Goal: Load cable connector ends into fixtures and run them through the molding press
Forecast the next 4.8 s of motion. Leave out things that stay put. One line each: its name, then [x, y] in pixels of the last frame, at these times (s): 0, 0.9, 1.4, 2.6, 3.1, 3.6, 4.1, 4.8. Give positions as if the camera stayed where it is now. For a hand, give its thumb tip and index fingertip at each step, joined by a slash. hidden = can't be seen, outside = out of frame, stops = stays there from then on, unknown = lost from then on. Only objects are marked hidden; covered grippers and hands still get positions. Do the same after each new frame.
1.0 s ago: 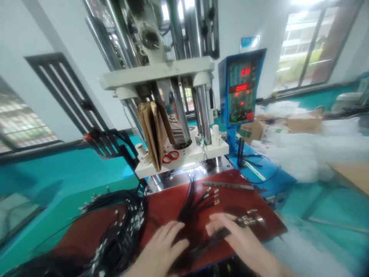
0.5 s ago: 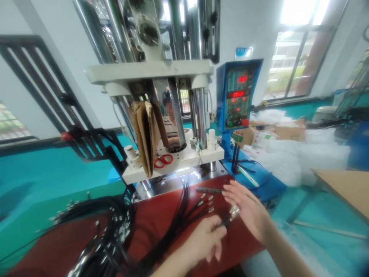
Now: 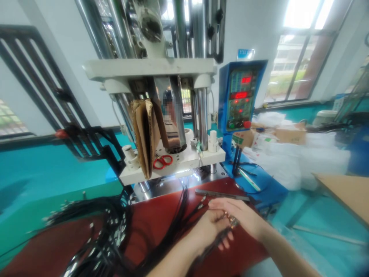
black cable bunch with metal connectors: [213, 242] [212, 238] [208, 227] [218, 236] [215, 236] [216, 233] [213, 234] [209, 236]
long metal fixture bar: [222, 195] [222, 195] [214, 193] [225, 204] [229, 205] [225, 203] [225, 207] [222, 204]
left hand: [233, 221]/[230, 227] [231, 212]/[230, 220] [223, 211]/[220, 213] [231, 224]/[229, 229] [230, 220]/[225, 225] [231, 217]/[224, 223] [229, 220]/[223, 222] [222, 213]/[220, 217]
right hand: [224, 200]/[213, 201] [211, 196]/[204, 195] [220, 195]/[214, 192] [231, 216]/[227, 223] [236, 215]/[229, 214] [231, 216]/[225, 212] [233, 217]/[228, 207] [231, 216]/[227, 206]

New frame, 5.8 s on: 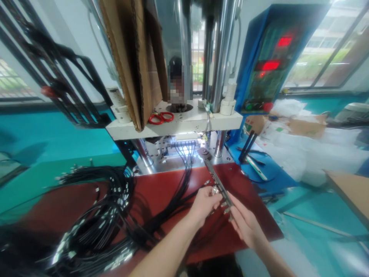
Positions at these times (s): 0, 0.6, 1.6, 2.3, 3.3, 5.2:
black cable bunch with metal connectors: [205, 220] [201, 225] [199, 219] [198, 216] [205, 220] hidden
long metal fixture bar: [222, 190] [222, 192] [221, 191] [220, 191] [237, 198] hidden
black cable bunch with metal connectors: [173, 205] [173, 205] [173, 205] [173, 205] [173, 205] [176, 164]
left hand: [224, 194]/[219, 199] [217, 192]/[211, 195] [214, 188]/[211, 194] [205, 177]/[202, 186] [218, 181]/[218, 178] [191, 171]/[189, 162]
right hand: [231, 206]/[226, 194] [233, 206]/[227, 193] [234, 205]/[226, 194] [233, 204]/[226, 194] [247, 215]/[245, 212] unknown

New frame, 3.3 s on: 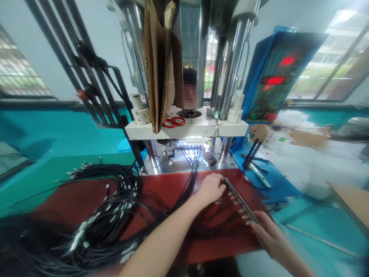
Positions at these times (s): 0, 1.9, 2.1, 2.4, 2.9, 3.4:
black cable bunch with metal connectors: [183, 199] [185, 164] [192, 166] [220, 181] [276, 242] [281, 242]
long metal fixture bar: hidden hidden hidden [200, 154] [246, 162] [259, 202]
white notched molding strip: hidden hidden hidden [196, 157] [258, 202] [254, 185]
left hand: [223, 184]/[223, 182] [197, 174]/[195, 164] [202, 175]/[204, 170] [217, 166]/[227, 169] [269, 244]/[268, 255] [271, 229]/[273, 239]

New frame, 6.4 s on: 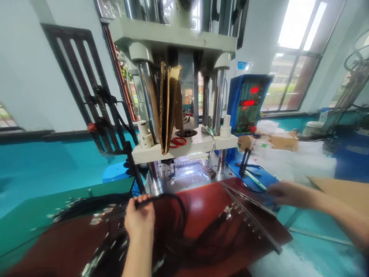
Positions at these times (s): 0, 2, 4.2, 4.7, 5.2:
black cable bunch with metal connectors: [210, 233] [202, 240] [188, 178] stops
black cable bunch with metal connectors: [161, 198] [129, 229] hidden hidden hidden
left hand: [136, 197]/[136, 199] [180, 264]/[184, 233] [175, 186]/[176, 187] [190, 171]/[191, 167] [185, 171]/[191, 167]

